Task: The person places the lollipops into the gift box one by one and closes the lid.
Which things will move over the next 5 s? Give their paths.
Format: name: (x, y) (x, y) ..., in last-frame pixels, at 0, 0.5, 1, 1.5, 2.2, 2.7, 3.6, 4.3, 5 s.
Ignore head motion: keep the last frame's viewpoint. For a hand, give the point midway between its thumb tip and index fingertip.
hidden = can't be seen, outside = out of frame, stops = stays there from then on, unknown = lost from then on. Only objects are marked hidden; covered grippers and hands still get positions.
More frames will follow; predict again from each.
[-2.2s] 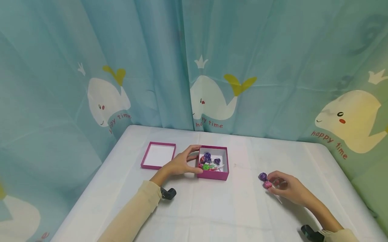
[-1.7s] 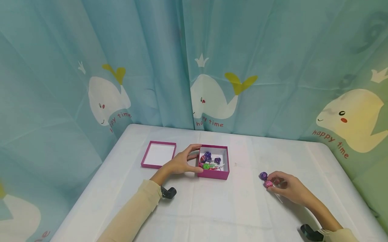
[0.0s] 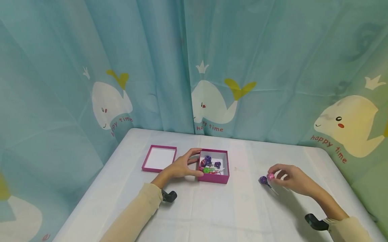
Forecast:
pink lollipop: (270, 177) (263, 161) (241, 151) (224, 147) (211, 153) (208, 157) stops
right hand: (270, 179) (262, 164) (241, 154) (224, 149) (211, 154) (209, 158) (208, 161) (210, 159) (240, 161)

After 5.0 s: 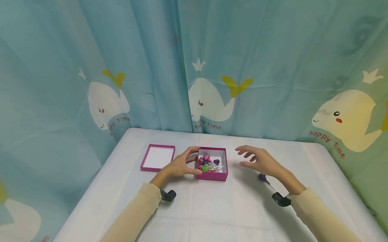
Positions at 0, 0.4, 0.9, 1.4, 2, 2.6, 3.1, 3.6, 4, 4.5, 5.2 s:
purple lollipop: (262, 177) (262, 177) (262, 177) (261, 176) (261, 176) (261, 176) (261, 175) (255, 160) (240, 152) (221, 148) (209, 157)
right hand: (238, 158) (251, 163) (259, 171) (261, 175) (261, 178) (261, 178) (261, 177) (255, 162) (240, 154) (221, 150) (209, 158)

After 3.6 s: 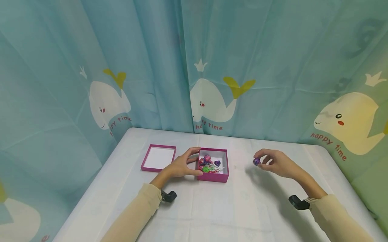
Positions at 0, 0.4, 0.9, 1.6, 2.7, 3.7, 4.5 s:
purple lollipop: (256, 161) (241, 153) (223, 149) (210, 158) (208, 163) (208, 164) (211, 165)
right hand: (256, 164) (241, 156) (222, 151) (210, 159) (208, 165) (208, 164) (211, 159)

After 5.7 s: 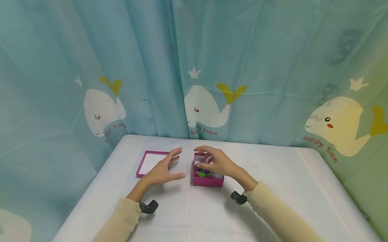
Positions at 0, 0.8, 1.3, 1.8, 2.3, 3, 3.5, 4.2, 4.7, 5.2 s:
magenta gift box lid: (153, 164) (153, 164) (153, 164) (153, 164) (154, 165) (157, 158) (159, 156) (160, 150) (165, 146) (167, 144)
left hand: (183, 162) (158, 157) (143, 155) (143, 156) (145, 156) (147, 147) (149, 146) (147, 144) (153, 142) (155, 144)
right hand: (196, 160) (176, 154) (169, 156) (168, 159) (166, 161) (169, 155) (170, 152) (171, 148) (178, 146) (180, 145)

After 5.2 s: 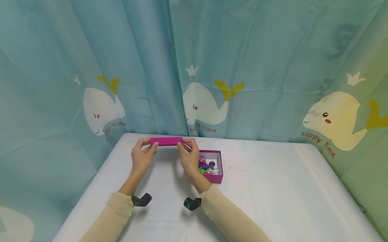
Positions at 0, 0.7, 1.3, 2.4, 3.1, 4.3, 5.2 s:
magenta gift box lid: (166, 141) (169, 138) (173, 138) (192, 146) (208, 156) (208, 162) (207, 163)
left hand: (155, 141) (156, 140) (160, 142) (181, 151) (196, 160) (197, 166) (197, 168)
right hand: (179, 142) (182, 141) (185, 142) (205, 153) (221, 162) (221, 166) (220, 169)

